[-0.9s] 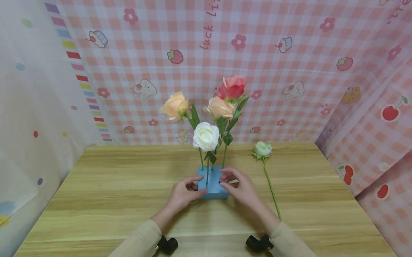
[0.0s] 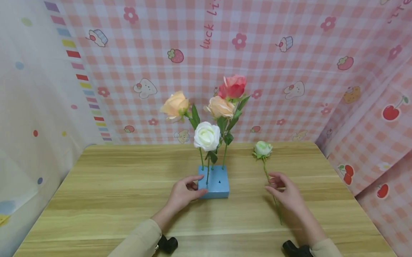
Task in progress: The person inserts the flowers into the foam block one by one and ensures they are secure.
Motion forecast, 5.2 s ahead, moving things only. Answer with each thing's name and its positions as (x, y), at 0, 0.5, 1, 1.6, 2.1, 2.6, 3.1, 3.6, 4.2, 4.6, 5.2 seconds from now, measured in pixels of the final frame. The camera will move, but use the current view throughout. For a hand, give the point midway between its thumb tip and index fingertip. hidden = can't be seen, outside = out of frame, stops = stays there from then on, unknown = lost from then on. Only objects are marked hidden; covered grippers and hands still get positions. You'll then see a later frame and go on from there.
pale green rose: (267, 173) (267, 173) (267, 173) (267, 173) (267, 173) (266, 175) (265, 165) (262, 147) (254, 136) (240, 140) (235, 142)
right hand: (263, 178) (269, 181) (268, 182) (266, 184) (265, 184) (266, 186) (265, 180) (253, 168) (237, 161) (227, 165) (222, 166)

